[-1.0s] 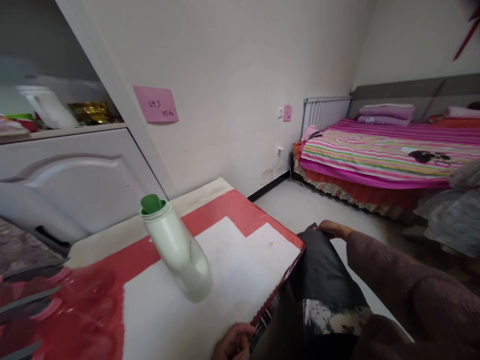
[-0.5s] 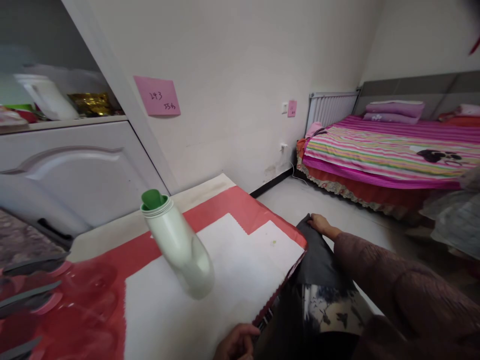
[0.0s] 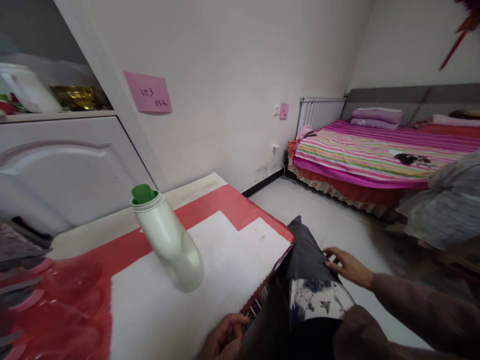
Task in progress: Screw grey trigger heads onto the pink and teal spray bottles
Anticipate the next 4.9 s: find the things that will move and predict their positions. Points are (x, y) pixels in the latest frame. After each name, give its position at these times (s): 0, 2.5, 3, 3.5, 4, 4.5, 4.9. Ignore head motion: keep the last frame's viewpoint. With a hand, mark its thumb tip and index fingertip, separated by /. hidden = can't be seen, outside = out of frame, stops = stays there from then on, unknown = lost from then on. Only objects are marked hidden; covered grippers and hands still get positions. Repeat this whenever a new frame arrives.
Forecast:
dark grey cloth: (304, 258) (325, 253) (341, 249) (341, 246) (315, 252) (313, 253) (314, 247)
left hand: (240, 340)/(247, 325) (290, 270)/(294, 262) (299, 271)/(306, 270) (304, 285)/(311, 288) (294, 287)/(298, 281) (288, 291)/(298, 295) (292, 287)/(300, 294)
right hand: (325, 261)/(322, 253) (387, 249)/(390, 252) unknown

